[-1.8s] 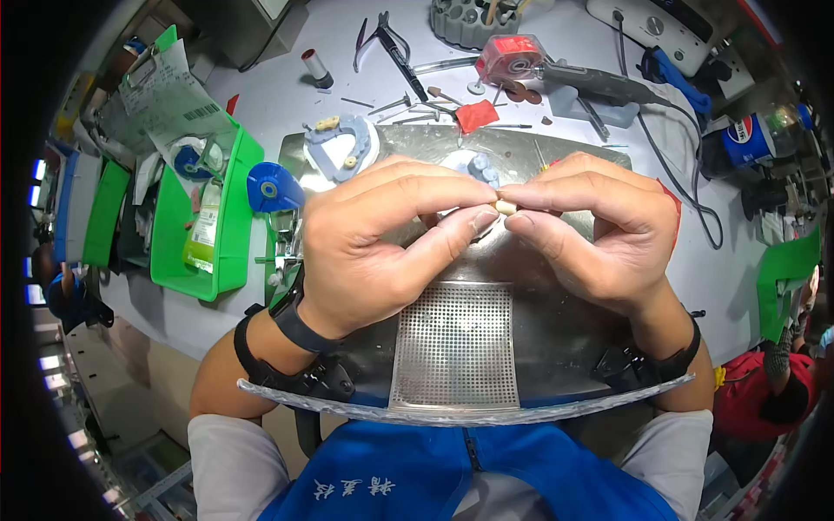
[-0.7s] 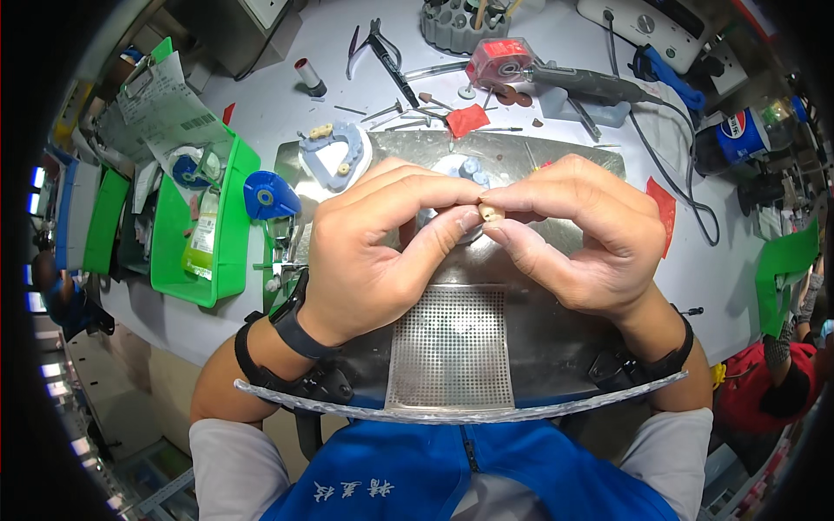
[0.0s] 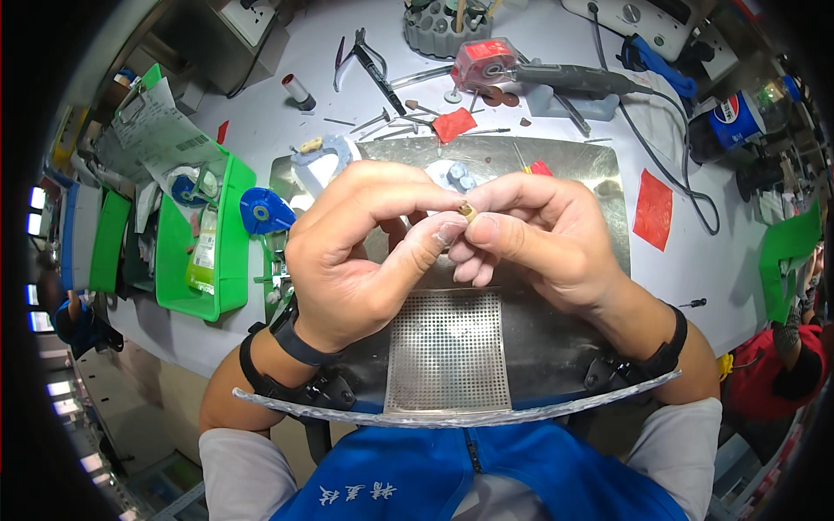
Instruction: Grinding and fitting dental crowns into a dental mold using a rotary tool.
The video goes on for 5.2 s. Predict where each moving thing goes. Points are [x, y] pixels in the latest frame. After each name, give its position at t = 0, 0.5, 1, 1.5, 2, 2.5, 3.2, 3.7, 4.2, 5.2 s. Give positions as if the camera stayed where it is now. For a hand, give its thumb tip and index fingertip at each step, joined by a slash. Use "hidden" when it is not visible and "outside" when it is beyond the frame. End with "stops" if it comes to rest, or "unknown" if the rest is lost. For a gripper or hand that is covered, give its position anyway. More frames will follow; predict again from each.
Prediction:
ivory dental crown: [468, 212] [470, 209] [467, 215] [462, 210] [493, 203] [507, 196] [511, 202] stops
small gold implant abutment: [464, 207] hidden hidden hidden [433, 180] [452, 188] [470, 209] [464, 219] [458, 228] [458, 228]
blue dental mold on white base: [453, 180] [453, 180] [453, 180] [453, 180] [453, 180] [453, 180] [461, 197] [463, 197] [468, 198] [476, 200]
small gold screwdriver: [525, 167] [525, 167] [525, 167] [525, 167] [525, 167] [525, 167] [525, 167] hidden hidden [537, 146]
left hand: [449, 224]/[450, 202] [452, 223]/[457, 202] [444, 232]/[456, 200] [452, 229]/[454, 200] [419, 199]/[416, 185] [436, 205]/[435, 189] [450, 241]/[453, 197] [453, 239]/[457, 196] [456, 241]/[460, 206] [448, 240]/[445, 218]
right hand: [481, 224]/[452, 218] [487, 218]/[478, 194] [491, 228]/[474, 201] [484, 220]/[479, 197] [504, 209]/[505, 194] [519, 202]/[526, 188] [495, 211]/[496, 195] [489, 224]/[477, 210] [523, 195]/[519, 176] [544, 156]/[537, 133]

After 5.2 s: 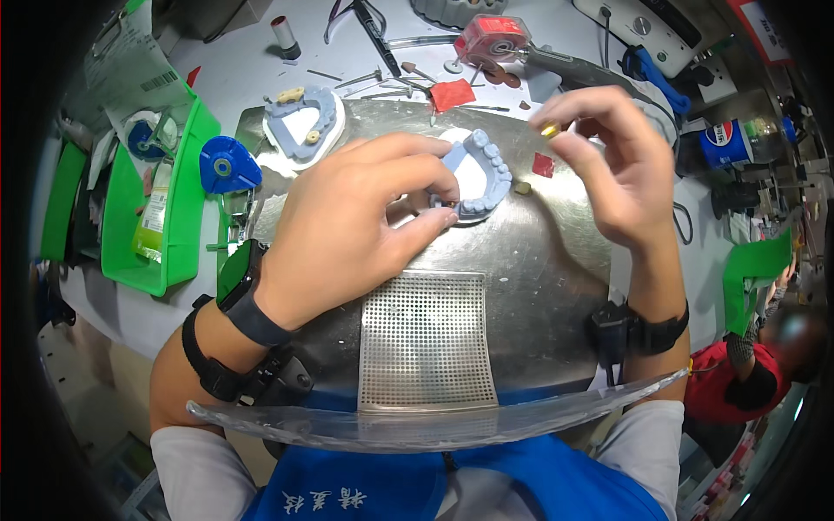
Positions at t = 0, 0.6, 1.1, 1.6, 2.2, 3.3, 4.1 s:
blue dental mold on white base: [470, 177] [461, 172] [458, 164] [455, 154] [456, 154] [470, 174] [455, 170]
small gold screwdriver: [550, 130] [506, 160] [463, 190] [461, 192] [466, 182] hidden hidden
left hand: [434, 217]/[434, 192] [439, 214]/[446, 181] [436, 216]/[441, 185] [434, 220]/[448, 186] [435, 221]/[446, 184] [440, 223]/[439, 187] [441, 224]/[449, 168]
right hand: [552, 141]/[550, 117] [482, 187]/[453, 169] [442, 231]/[460, 196] [444, 223]/[457, 190] [441, 217]/[460, 183] [546, 185]/[534, 169] [480, 217]/[460, 195]

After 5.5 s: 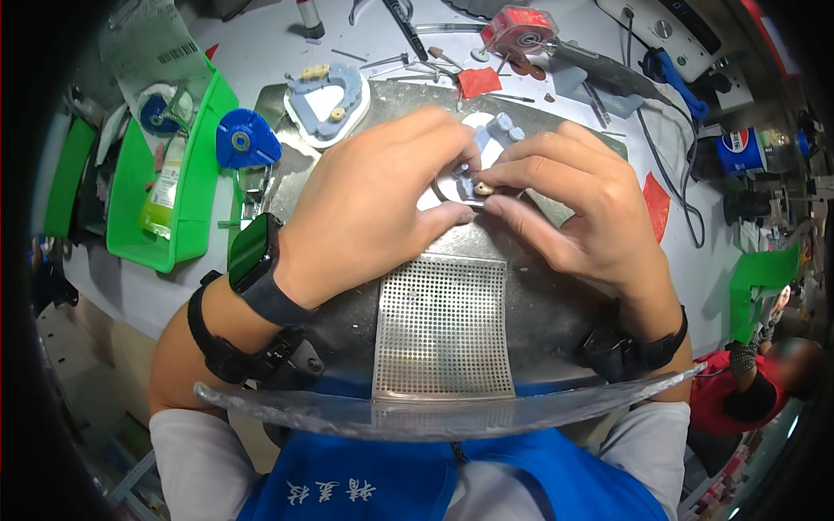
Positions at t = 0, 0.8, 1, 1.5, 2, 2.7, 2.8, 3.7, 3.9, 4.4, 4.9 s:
ivory dental crown: [483, 188] [509, 161] [507, 160] [468, 181] [467, 183] [476, 193] stops
blue dental mold on white base: [482, 159] [521, 175] [521, 173] [484, 156] [499, 172] stops
small red articulating paper: hidden hidden hidden [568, 159] [561, 141] [498, 173] [498, 178] [495, 194] stops
left hand: [456, 207]/[470, 163] [470, 213]/[497, 126] [469, 214]/[492, 127] [435, 208]/[446, 162] [444, 194]/[458, 167] [470, 180]/[475, 186] [471, 184]/[475, 187] [454, 204]/[470, 183] stops
right hand: [512, 204]/[506, 177] [505, 208]/[533, 144] [507, 209]/[537, 142] [594, 135]/[588, 114] [574, 149]/[582, 148] [519, 192]/[515, 159] [519, 189]/[515, 162] [529, 186]/[522, 177] [525, 191]/[521, 178] stops

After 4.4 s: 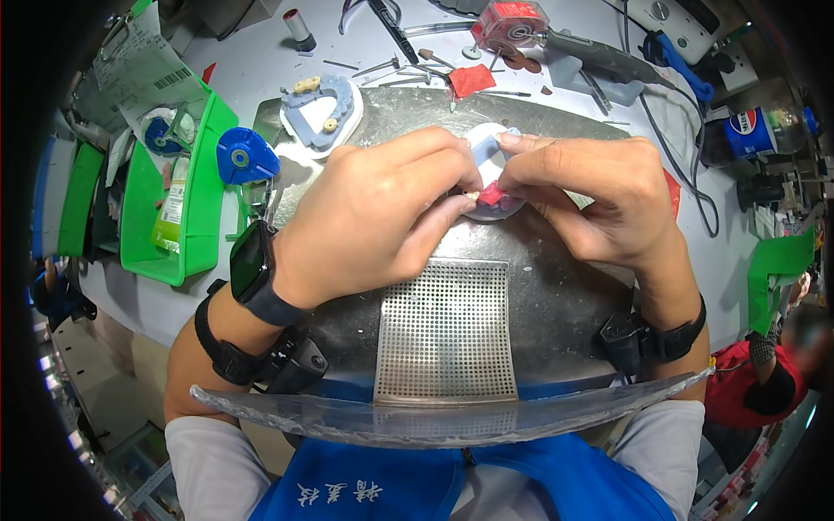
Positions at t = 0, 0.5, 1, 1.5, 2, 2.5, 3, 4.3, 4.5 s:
ivory dental crown: [472, 195] [471, 197] [470, 187] [463, 172] hidden hidden hidden [474, 210] [472, 208]
blue dental mold on white base: [490, 169] [490, 171] [488, 175] [488, 178] [480, 187] [481, 178] [494, 182] [487, 176] [486, 179]
small red articulating paper: [491, 194] [491, 197] [494, 201] [498, 198] [486, 211] [468, 207] [490, 214] stops
left hand: [452, 205]/[466, 184] [452, 205]/[467, 184] [449, 203]/[474, 174] [462, 194]/[479, 176] [419, 190]/[435, 177] [419, 206]/[422, 185] [455, 217]/[474, 192] [446, 223]/[466, 201] [449, 219]/[463, 195]
right hand: [527, 189]/[516, 176] [528, 193]/[517, 181] [526, 192]/[521, 181] [524, 192]/[520, 175] [518, 211]/[512, 195] [498, 213]/[495, 201] [519, 210]/[515, 195] [519, 224]/[513, 201] [517, 234]/[505, 191]

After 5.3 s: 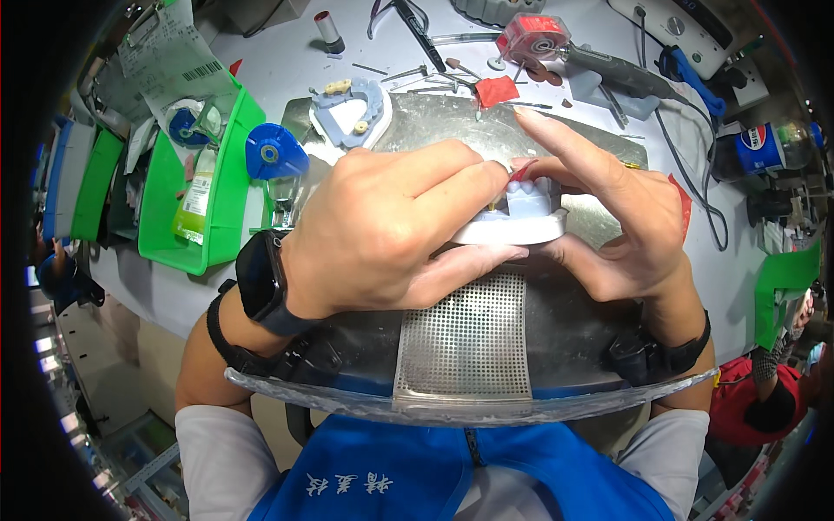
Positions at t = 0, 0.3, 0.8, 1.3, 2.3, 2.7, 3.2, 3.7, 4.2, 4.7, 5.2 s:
ivory dental crown: [497, 184] [498, 171] hidden hidden [464, 160] [472, 158] stops
small gold implant abutment: [493, 207] hidden hidden hidden [477, 200] [477, 200] [477, 200] [477, 200] hidden hidden hidden
blue dental mold on white base: [513, 215] [517, 189] [525, 192] [521, 199] [529, 196] stops
small red articulating paper: [520, 172] [520, 152] [515, 221] [513, 223] [494, 271] stops
dark gray rotary handpiece: [616, 73] [616, 73] [616, 73] [616, 73] [610, 72] [594, 78] [557, 82] [573, 83] [555, 100] [568, 104] [581, 94]
green-gray grinding wheel bit: [496, 64] [496, 64] [496, 64] [496, 64] [496, 64] [496, 64] [496, 64] [496, 64] outside [469, 21] [470, 24]
slim grinding bur: hidden hidden hidden hidden [525, 47] [511, 5] outside hidden hidden hidden hidden
left hand: [488, 249]/[492, 184] [485, 225]/[499, 160] [482, 234]/[496, 211] [474, 230]/[488, 217] [454, 171]/[461, 149] [518, 123]/[515, 50] outside [430, 95]/[421, 86] outside outside/[535, 14] [476, 110]/[494, 70]
right hand: [556, 226]/[535, 124] [547, 208]/[533, 110] [538, 235]/[550, 197] [535, 236]/[544, 203] [631, 90]/[634, 65] [591, 116]/[611, 81] [578, 142]/[589, 99] [595, 127]/[606, 97] [566, 141]/[579, 87] [572, 149]/[591, 74] [606, 140]/[612, 76]

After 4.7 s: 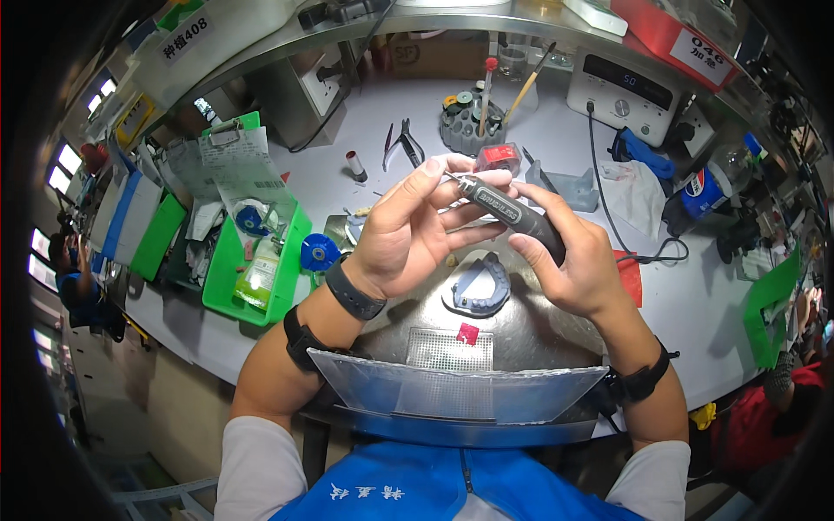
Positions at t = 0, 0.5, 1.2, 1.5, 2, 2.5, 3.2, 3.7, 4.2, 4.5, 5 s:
ivory dental crown: [451, 260] [451, 260] [468, 283] [474, 286] stops
dark gray rotary handpiece: [511, 214] [517, 205] [527, 277] stops
green-gray grinding wheel bit: [439, 169] [442, 169] [483, 287] [496, 293] stops
left hand: [425, 159]/[476, 160] [451, 226]/[461, 198] [458, 281]/[471, 277] [461, 281]/[480, 282] stops
right hand: [511, 245]/[522, 189] [538, 234]/[530, 189] [492, 297]/[518, 257] [493, 295]/[529, 267] [506, 292]/[529, 260] [493, 296]/[536, 270] [497, 295]/[530, 265] [499, 294]/[525, 260] [487, 297]/[528, 269] [496, 293]/[526, 264] [489, 295]/[531, 270]

